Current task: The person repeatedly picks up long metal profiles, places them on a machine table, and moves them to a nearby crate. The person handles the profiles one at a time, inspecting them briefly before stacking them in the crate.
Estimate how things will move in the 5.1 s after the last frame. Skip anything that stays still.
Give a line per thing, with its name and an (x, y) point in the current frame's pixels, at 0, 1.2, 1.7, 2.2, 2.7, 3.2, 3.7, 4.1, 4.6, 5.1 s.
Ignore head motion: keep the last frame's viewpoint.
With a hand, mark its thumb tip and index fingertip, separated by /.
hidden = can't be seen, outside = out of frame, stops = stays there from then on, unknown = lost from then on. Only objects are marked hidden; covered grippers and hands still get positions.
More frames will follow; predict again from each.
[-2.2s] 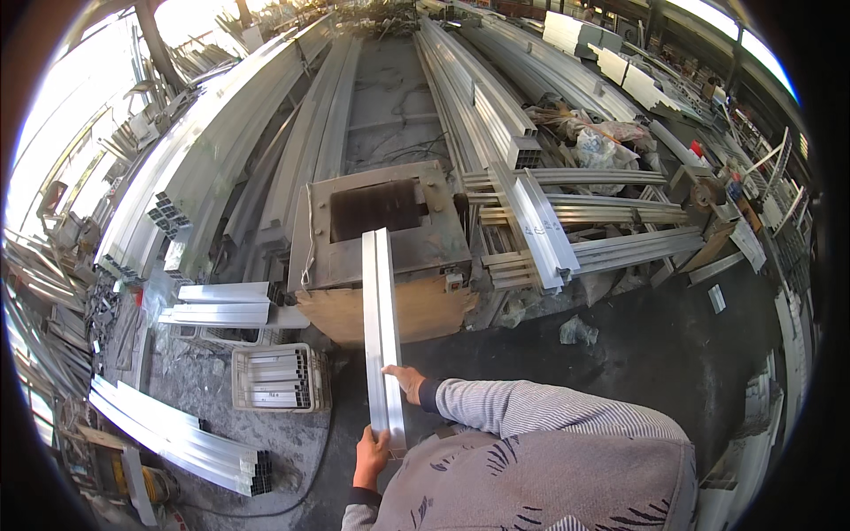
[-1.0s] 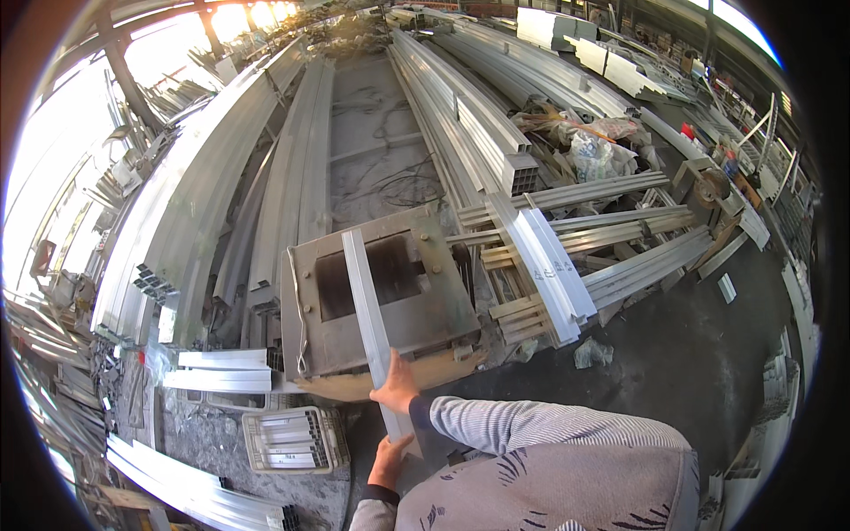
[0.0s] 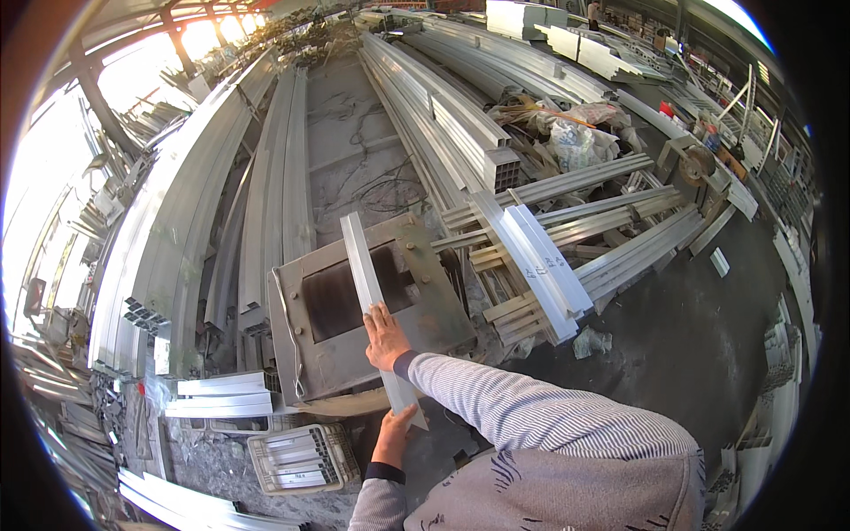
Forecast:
aluminium angle profile: (371, 316) (355, 342) (364, 285) (377, 357) (365, 407) (354, 354) (353, 294) (371, 343) (384, 395) (361, 321)
aluminium angle profile: (381, 313) (366, 339) (375, 283) (388, 355) (378, 404) (366, 351) (365, 292) (383, 340) (396, 393) (372, 318)
left hand: (412, 406)/(415, 405) (400, 440)/(403, 437) (396, 367)/(398, 372) (422, 455)/(425, 454) (415, 503)/(418, 495) (388, 441)/(400, 438) (395, 366)/(367, 370) (428, 439)/(405, 441) (444, 492)/(416, 493) (416, 416)/(389, 410)
right hand: (371, 343)/(368, 314) (357, 378)/(353, 350) (361, 304)/(360, 279) (379, 392)/(375, 362) (372, 441)/(363, 412) (359, 373)/(361, 338) (351, 318)/(345, 291) (381, 393)/(370, 362) (398, 450)/(385, 419) (369, 364)/(359, 333)

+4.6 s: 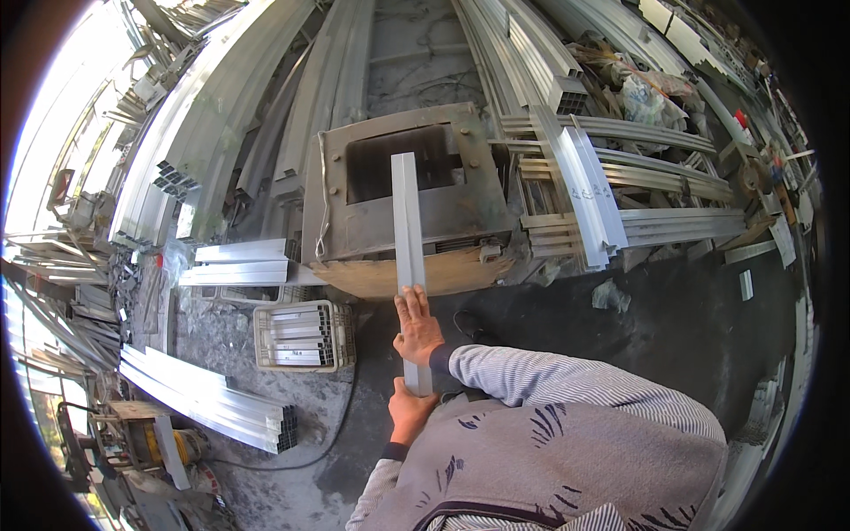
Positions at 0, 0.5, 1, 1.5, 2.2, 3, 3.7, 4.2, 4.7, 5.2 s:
aluminium angle profile: (404, 272) (399, 192) (402, 160) (408, 212) (398, 249) (387, 289) (371, 357) (359, 246) (405, 195) (403, 216)
aluminium angle profile: (417, 272) (411, 191) (413, 160) (421, 212) (410, 248) (399, 289) (381, 363) (373, 241) (416, 194) (415, 215)
left hand: (436, 392)/(408, 386) (431, 301)/(405, 290) (430, 255)/(405, 248) (442, 324)/(416, 311) (429, 367)/(406, 355) (415, 406)/(394, 393) (328, 465)/(306, 445) (420, 367)/(389, 358) (427, 275)/(431, 278) (424, 306)/(429, 309)
right hand: (403, 333)/(400, 297) (397, 236)/(395, 202) (397, 191)/(397, 161) (407, 256)/(405, 222) (395, 303)/(393, 268) (387, 358)/(381, 315) (385, 358)/(370, 354) (365, 278)/(384, 258) (396, 188)/(417, 173) (396, 216)/(421, 186)

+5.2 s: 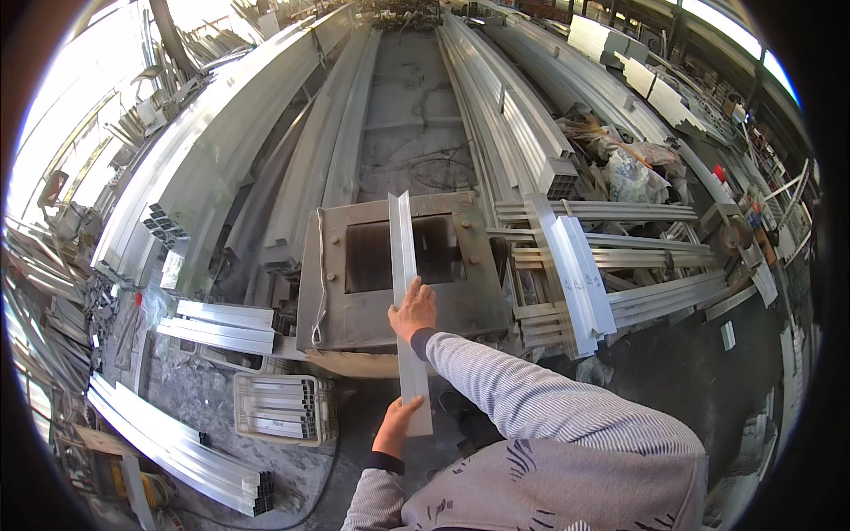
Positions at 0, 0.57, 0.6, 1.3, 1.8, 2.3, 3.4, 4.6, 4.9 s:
aluminium angle profile: (401, 308) (396, 368) (395, 369) (401, 269) (408, 297) (408, 354) (396, 273) (397, 360) (393, 366)
aluminium angle profile: (413, 308) (409, 368) (408, 368) (413, 269) (420, 296) (421, 353) (408, 272) (410, 359) (405, 366)
left hand: (420, 397)/(423, 398) (416, 463)/(418, 459) (417, 466)/(418, 461) (420, 348)/(423, 354) (431, 384)/(430, 382) (430, 444)/(428, 439) (418, 360)/(393, 354) (424, 470)/(400, 463) (424, 477)/(398, 470)
right hand: (394, 307)/(420, 278) (388, 370)/(417, 340) (387, 372)/(417, 342) (394, 259)/(415, 241) (401, 291)/(424, 264) (400, 348)/(425, 317) (388, 266)/(404, 241) (391, 400)/(397, 364) (388, 410)/(393, 376)

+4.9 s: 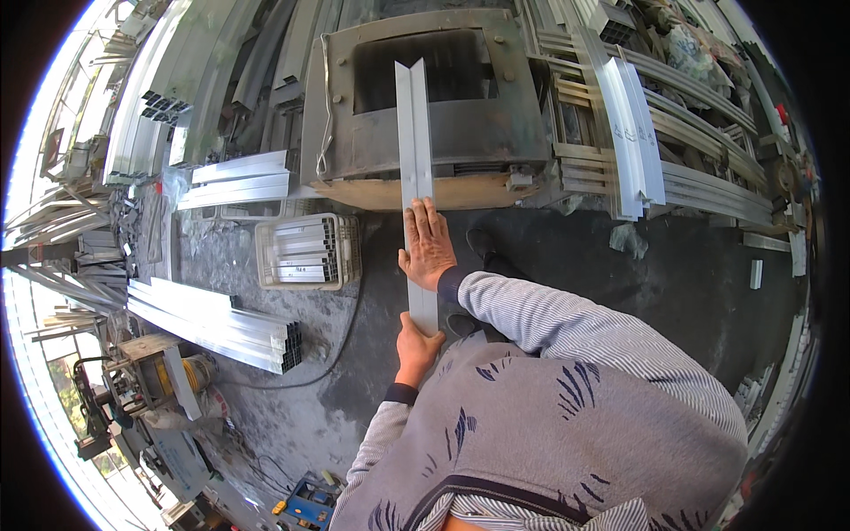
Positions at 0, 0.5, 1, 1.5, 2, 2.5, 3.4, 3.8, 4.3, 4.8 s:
aluminium angle profile: (410, 195) (415, 71) (416, 112) (415, 140) (404, 162) (390, 184) (392, 252) (397, 261) (404, 269) (404, 267)
aluminium angle profile: (425, 195) (429, 71) (431, 112) (431, 139) (419, 160) (407, 182) (406, 251) (414, 260) (421, 269) (430, 266)
left hand: (439, 328)/(413, 317) (440, 167)/(408, 159) (449, 229)/(418, 220) (449, 267)/(418, 257) (439, 291)/(409, 282) (425, 314)/(395, 304) (421, 373)/(395, 364) (424, 370)/(406, 356) (412, 357)/(416, 351) (414, 348)/(413, 339)
right hand: (403, 247)/(409, 206) (405, 81)/(415, 50) (410, 136)/(416, 98) (409, 172)/(415, 133) (395, 194)/(401, 154) (382, 218)/(388, 174) (394, 284)/(399, 237) (405, 286)/(404, 284) (411, 286)/(417, 279) (419, 283)/(424, 274)

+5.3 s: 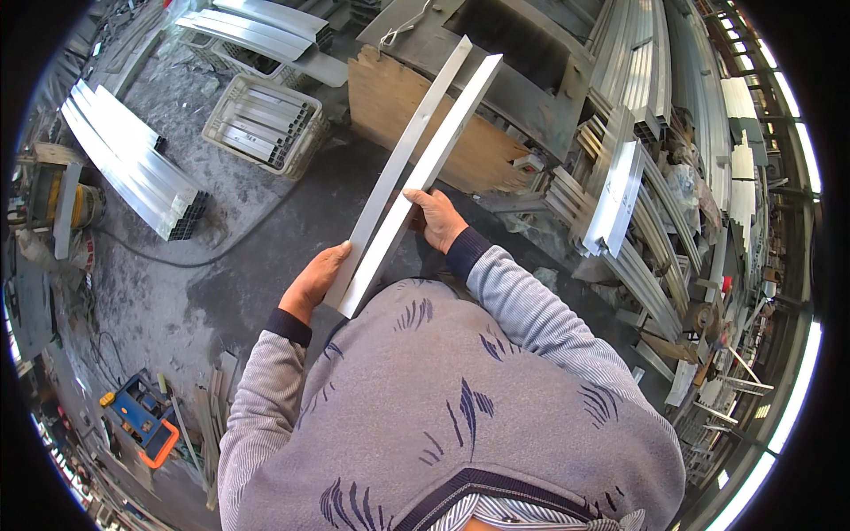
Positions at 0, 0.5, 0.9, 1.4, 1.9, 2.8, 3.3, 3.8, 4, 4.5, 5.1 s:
aluminium angle profile: (393, 167) (393, 168) (394, 167) (393, 170) (393, 167) (386, 157) (387, 156) (383, 156) (385, 157) (388, 162) (405, 144)
aluminium angle profile: (418, 181) (414, 179) (415, 179) (415, 179) (428, 182) (426, 178) (423, 175) (416, 174) (410, 169) (409, 169) (421, 151)
left hand: (348, 242)/(361, 255) (349, 242)/(358, 252) (350, 241)/(362, 251) (350, 240)/(361, 249) (359, 239)/(355, 242) (336, 224)/(350, 244) (357, 242)/(358, 246) (360, 244)/(361, 232) (361, 248)/(361, 233) (378, 259)/(367, 240) (371, 265)/(368, 265)
right hand: (404, 191)/(401, 188) (400, 188)/(401, 182) (401, 191)/(401, 183) (402, 191)/(410, 174) (403, 191)/(408, 187) (404, 187)/(412, 183) (413, 189)/(412, 174) (407, 174)/(403, 166) (402, 170)/(401, 158) (403, 171)/(395, 161) (392, 168)/(408, 163)

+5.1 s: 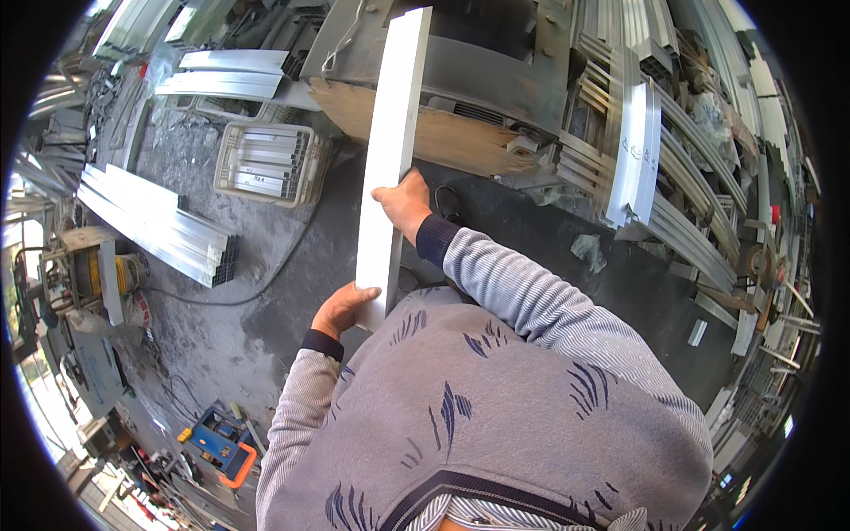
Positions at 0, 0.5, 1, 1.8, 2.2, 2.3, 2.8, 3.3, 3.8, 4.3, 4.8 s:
aluminium angle profile: (384, 162) (418, 129) (470, 24) (431, 104) (407, 147) (408, 152) (443, 54) (464, 53) (438, 116) (393, 142) (439, 52)
aluminium angle profile: (402, 165) (439, 135) (491, 29) (454, 111) (428, 151) (429, 156) (464, 61) (485, 60) (459, 121) (414, 145) (461, 58)
left hand: (377, 293)/(383, 286) (405, 262)/(404, 250) (471, 105)/(468, 109) (415, 227)/(418, 217) (393, 273)/(397, 261) (392, 279)/(396, 267) (430, 162)/(430, 161) (451, 166)/(449, 164) (423, 242)/(424, 234) (391, 271)/(393, 260) (430, 155)/(430, 152)
right hand: (376, 193)/(394, 179) (416, 145)/(424, 132) (454, 32)/(477, 3) (410, 134)/(434, 94) (383, 184)/(407, 141) (383, 191)/(406, 148) (423, 73)/(449, 39) (445, 75)/(468, 43) (417, 150)/(440, 110) (374, 185)/(392, 142) (423, 66)/(446, 32)

